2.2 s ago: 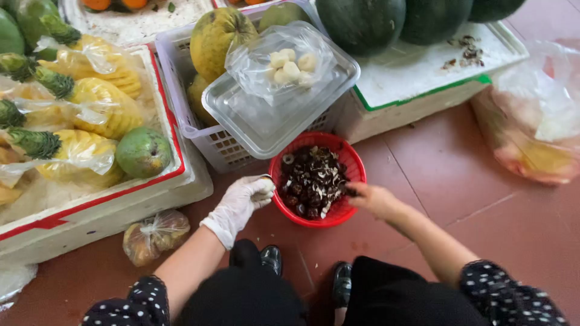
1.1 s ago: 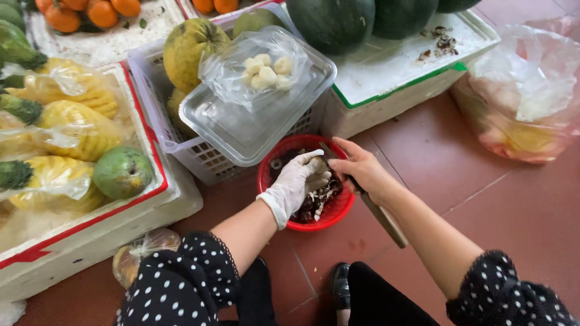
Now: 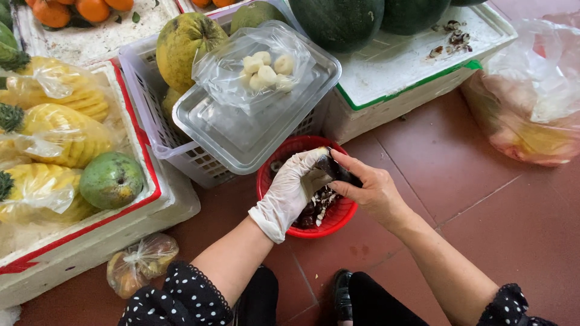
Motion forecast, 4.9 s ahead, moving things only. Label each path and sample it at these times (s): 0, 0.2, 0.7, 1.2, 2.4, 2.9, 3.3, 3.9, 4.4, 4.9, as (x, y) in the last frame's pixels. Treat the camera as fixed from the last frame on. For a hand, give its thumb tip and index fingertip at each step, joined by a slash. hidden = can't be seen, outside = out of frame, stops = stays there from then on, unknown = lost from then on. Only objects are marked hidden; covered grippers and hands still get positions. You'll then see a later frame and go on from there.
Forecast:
long dark knife: (359, 192) (358, 190) (356, 179) (358, 180) (366, 194) (368, 198) (361, 192) (361, 190) (362, 195) (362, 190)
left hand: (320, 155)/(326, 150) (321, 153)/(325, 151) (320, 152)/(323, 151) (319, 151)/(322, 146) (324, 152)/(329, 144) (316, 155)/(323, 145) (319, 156)/(319, 138) stops
right hand: (332, 186)/(333, 151) (332, 183)/(332, 153) (335, 180)/(333, 151) (336, 183)/(334, 151) (344, 174)/(338, 151) (354, 163)/(341, 149) (337, 185)/(339, 143) (331, 178)/(329, 145) (336, 183)/(335, 149) (332, 179)/(334, 146)

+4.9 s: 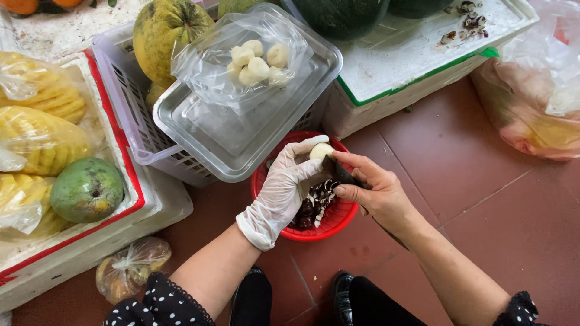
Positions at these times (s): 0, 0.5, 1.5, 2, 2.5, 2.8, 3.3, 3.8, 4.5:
long dark knife: (365, 203) (377, 212) (373, 207) (368, 207) (383, 209) (369, 207) (368, 202) (364, 197) (366, 198)
left hand: (324, 160)/(320, 140) (328, 165)/(323, 140) (323, 158)/(316, 135) (329, 161)/(316, 134) (320, 159)/(317, 136) (319, 157)/(320, 138) (324, 162)/(326, 144) (324, 164)/(333, 148) (321, 167)/(327, 147)
right hand: (332, 190)/(334, 153) (349, 188)/(343, 152) (343, 188)/(344, 148) (339, 185)/(336, 152) (362, 172)/(355, 148) (342, 193)/(343, 151) (345, 190)/(343, 155) (341, 191)/(340, 155) (338, 194)/(338, 159)

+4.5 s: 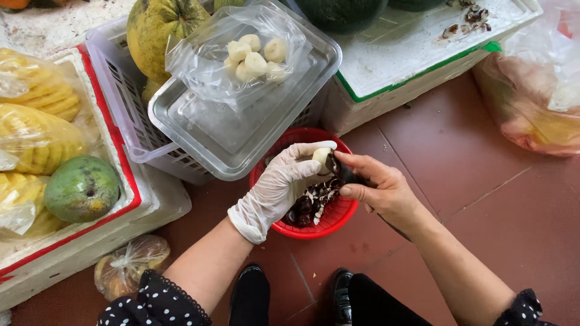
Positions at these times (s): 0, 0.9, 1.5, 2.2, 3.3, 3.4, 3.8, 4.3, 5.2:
long dark knife: (366, 196) (378, 205) (371, 202) (369, 200) (369, 205) (367, 202) (366, 201) (366, 203) (371, 204)
left hand: (321, 164)/(326, 144) (328, 165)/(332, 143) (329, 166)/(335, 138) (336, 175)/(336, 152) (338, 172)/(334, 144) (339, 172)/(335, 141) (341, 176)/(337, 147) (338, 175)/(335, 142) (328, 167)/(326, 133)
right hand: (338, 191)/(338, 155) (363, 180)/(348, 153) (347, 185)/(342, 154) (342, 188)/(341, 154) (345, 190)/(341, 148) (341, 190)/(337, 150) (341, 189)/(337, 157) (338, 188)/(335, 151) (347, 186)/(344, 148)

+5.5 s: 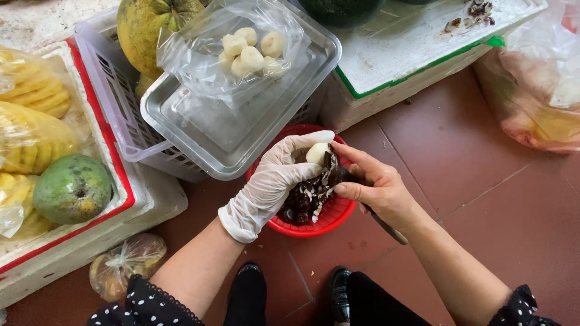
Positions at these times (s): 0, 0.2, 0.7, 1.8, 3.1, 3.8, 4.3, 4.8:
left hand: (332, 169)/(326, 137) (337, 177)/(329, 141) (334, 184)/(333, 143) (326, 166)/(318, 123) (328, 169)/(333, 142) (332, 168)/(326, 134) (334, 175)/(331, 138) (331, 162)/(324, 130)
right hand: (336, 188)/(337, 144) (333, 189)/(336, 144) (339, 190)/(335, 148) (340, 189)/(339, 144) (341, 184)/(336, 149) (332, 191)/(332, 144) (335, 185)/(334, 149) (346, 178)/(341, 147)

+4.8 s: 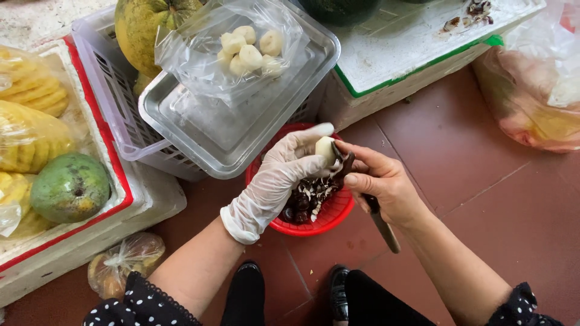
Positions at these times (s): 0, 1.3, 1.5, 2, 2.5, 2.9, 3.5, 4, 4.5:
left hand: (332, 162)/(326, 130) (333, 161)/(324, 133) (328, 155)/(322, 133) (331, 156)/(318, 131) (328, 155)/(323, 132) (328, 154)/(321, 129) (321, 141)/(326, 130) (332, 160)/(319, 128) (324, 159)/(329, 142)
right hand: (347, 179)/(343, 147) (350, 173)/(337, 145) (346, 180)/(335, 142) (335, 182)/(334, 147) (341, 179)/(335, 145) (324, 187)/(327, 142) (348, 173)/(336, 141) (331, 181)/(332, 146) (331, 188)/(334, 145)

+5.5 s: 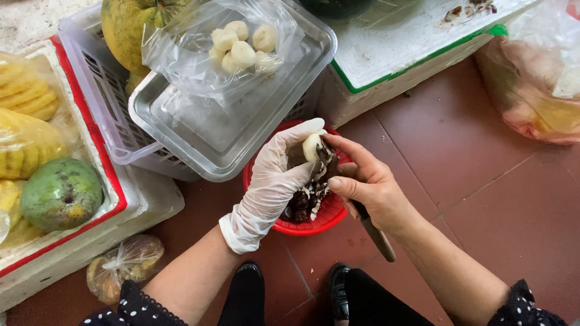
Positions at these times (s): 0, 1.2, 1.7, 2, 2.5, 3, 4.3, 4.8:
left hand: (330, 161)/(317, 122) (325, 157)/(322, 140) (324, 168)/(316, 133) (323, 160)/(311, 128) (326, 166)/(311, 136) (320, 159)/(312, 139) (326, 165)/(321, 132) (330, 170)/(320, 134)
right hand: (332, 182)/(329, 138) (326, 186)/(326, 144) (346, 173)/(328, 135) (329, 191)/(328, 136) (328, 189)/(328, 142) (331, 184)/(327, 143) (333, 189)/(330, 150) (333, 189)/(328, 158)

